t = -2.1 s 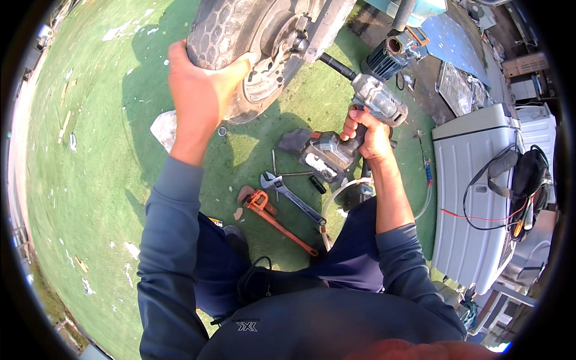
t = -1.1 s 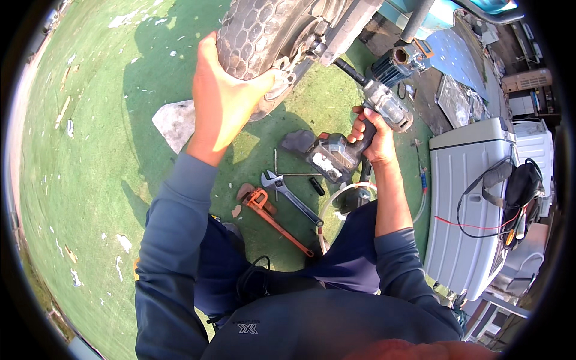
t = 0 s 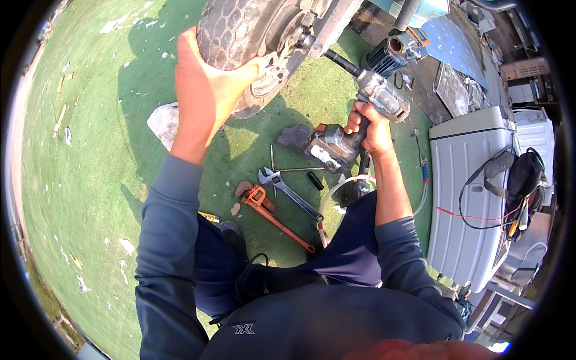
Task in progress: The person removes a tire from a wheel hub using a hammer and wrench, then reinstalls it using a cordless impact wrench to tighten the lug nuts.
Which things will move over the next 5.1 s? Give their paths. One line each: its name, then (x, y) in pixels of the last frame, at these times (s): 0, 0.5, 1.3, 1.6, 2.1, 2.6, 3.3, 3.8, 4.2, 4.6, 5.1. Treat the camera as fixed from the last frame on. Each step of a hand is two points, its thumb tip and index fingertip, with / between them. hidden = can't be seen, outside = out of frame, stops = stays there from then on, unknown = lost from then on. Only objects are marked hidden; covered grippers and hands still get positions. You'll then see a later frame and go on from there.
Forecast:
cordless impact wrench: (378, 97) (378, 99) (367, 101) stops
scooter wheel with tire: (255, 43) (257, 34) (271, 18) (274, 17) stops
left hand: (255, 60)/(200, 30) (263, 56)/(207, 30) (233, 51)/(200, 27) (236, 48)/(200, 24) (233, 47)/(200, 24) (233, 46)/(201, 24) stops
right hand: (359, 104)/(355, 107) (362, 109)/(359, 102) (348, 106)/(345, 106) (346, 110)/(350, 114) (344, 104)/(346, 112) (345, 101)/(345, 107) (345, 106)/(347, 116) stops

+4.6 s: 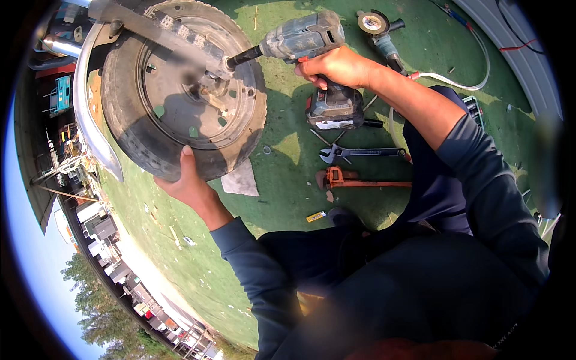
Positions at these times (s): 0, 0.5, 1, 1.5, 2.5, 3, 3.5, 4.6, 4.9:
cordless impact wrench: (306, 45) (305, 43) (306, 42) (301, 52) (309, 38) (321, 27) stops
scooter wheel with tire: (184, 90) (184, 90) (185, 95) (188, 97) (185, 100) (192, 127) (175, 135) (173, 128) (179, 128)
left hand: (187, 146)/(162, 152) (185, 146)/(161, 152) (184, 145)/(161, 150) (182, 144)/(158, 149) (186, 142)/(163, 150) (197, 135)/(168, 149) (194, 139)/(164, 152) (198, 134)/(168, 149) (200, 137)/(170, 150)
right hand: (297, 70)/(310, 73) (293, 72)/(307, 72) (291, 65)/(300, 68) (300, 74)/(308, 77) (301, 60)/(303, 66) (313, 60)/(303, 42) (313, 52)/(323, 51) (310, 39)/(305, 46) (310, 48)/(308, 51)

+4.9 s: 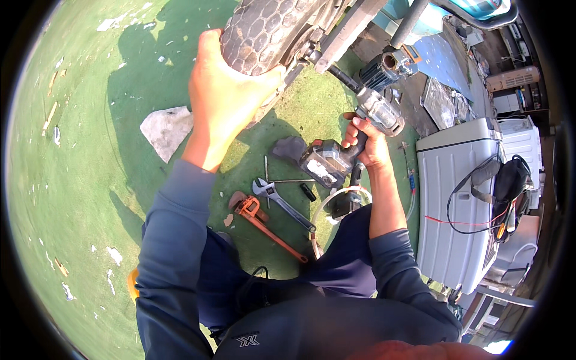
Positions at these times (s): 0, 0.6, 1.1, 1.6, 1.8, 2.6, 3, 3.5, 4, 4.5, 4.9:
cordless impact wrench: (375, 113) (373, 115) (371, 115) (362, 114) (360, 114) (361, 115) (362, 114) (361, 114) (359, 112) (360, 112) (367, 111)
scooter wheel with tire: (275, 40) (265, 50) (274, 42) (281, 30) (281, 28) (285, 30) (286, 28) (284, 29) stops
left hand: (276, 69)/(227, 35) (262, 65)/(212, 32) (255, 62)/(219, 32) (239, 60)/(204, 31) (238, 57)/(206, 31) (243, 56)/(212, 27) (243, 52)/(212, 25) (238, 52)/(208, 24) (236, 49)/(207, 19) (237, 47)/(208, 18) (244, 48)/(212, 21)
right hand: (358, 118)/(346, 116) (352, 121)/(352, 122) (349, 121)/(347, 121) (342, 123)/(341, 122) (342, 126)/(343, 130) (341, 126)/(343, 130) (341, 117)/(341, 128) (341, 118)/(342, 128) (342, 124)/(343, 132) (344, 120)/(346, 129) (347, 114)/(346, 123)

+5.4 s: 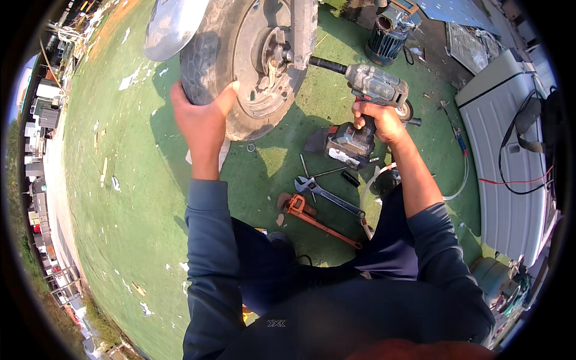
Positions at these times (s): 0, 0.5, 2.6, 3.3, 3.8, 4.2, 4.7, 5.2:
cordless impact wrench: (373, 90) (376, 89) (378, 88) (377, 89) (380, 87) (379, 85) (391, 82) (390, 74)
scooter wheel with tire: (245, 61) (241, 65) (241, 74) (243, 67) (238, 66) (237, 67) (263, 67) (257, 67)
left hand: (235, 83)/(197, 72) (235, 82)/(200, 73) (239, 85)/(203, 74) (243, 86)/(199, 72) (250, 86)/(202, 75) (251, 87)/(206, 76) (282, 100)/(233, 87) (283, 99)/(235, 87)
right hand: (357, 104)/(354, 99) (358, 104)/(359, 104) (360, 103)/(361, 104) (360, 103)/(361, 103) (365, 102)/(365, 104) (364, 100)/(364, 102) (376, 94)/(379, 98) (379, 89)/(381, 92)

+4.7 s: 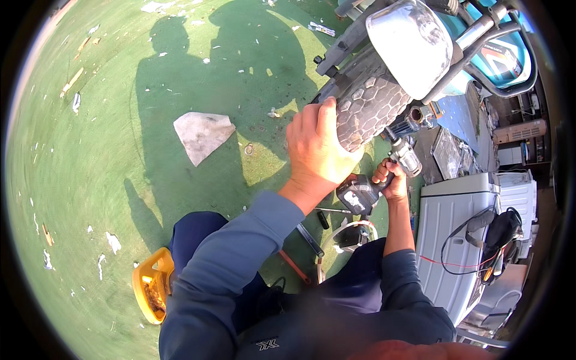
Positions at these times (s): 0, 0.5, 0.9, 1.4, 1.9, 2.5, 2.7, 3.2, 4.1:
cordless impact wrench: (403, 160) (404, 154) (404, 156) (400, 155) (398, 155) (393, 158) (391, 157) (395, 152) (396, 153)
scooter wheel with tire: (364, 103) (361, 100) (361, 104) (350, 106) (346, 103) (351, 102) (348, 100) (339, 108) (341, 112)
left hand: (352, 135)/(331, 99) (356, 136)/(334, 100) (355, 139)/(334, 102) (351, 137)/(326, 95) (347, 137)/(316, 93) (350, 138)/(317, 93) (350, 139)/(314, 90) (340, 152)/(309, 105) (343, 153)/(316, 105)
right hand: (388, 163)/(387, 167) (390, 160)/(389, 163) (391, 161)/(389, 165) (386, 162)/(384, 165) (385, 160)/(381, 161) (376, 152)/(374, 159) (373, 150)/(372, 160) (378, 154)/(378, 161) (379, 153)/(378, 159)

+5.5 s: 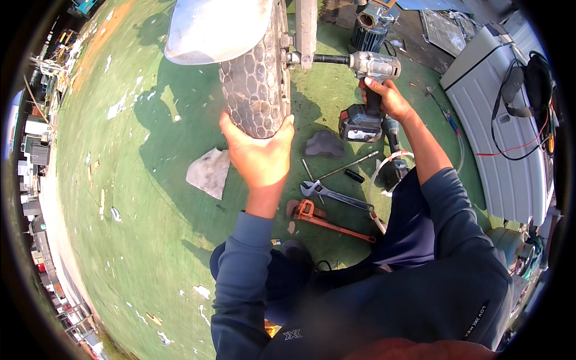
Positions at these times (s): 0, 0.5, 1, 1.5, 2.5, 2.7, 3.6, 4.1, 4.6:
scooter wheel with tire: (256, 85) (265, 84) (270, 77) (264, 87) (261, 80) (263, 77) (267, 74) (279, 76) (274, 77)
left hand: (288, 116)/(229, 105) (292, 117)/(235, 102) (292, 115)/(239, 98) (291, 115)/(236, 99) (287, 107)/(226, 95) (289, 104)/(224, 92) (294, 102)/(227, 91) (305, 105)/(246, 89) (310, 104)/(256, 85)

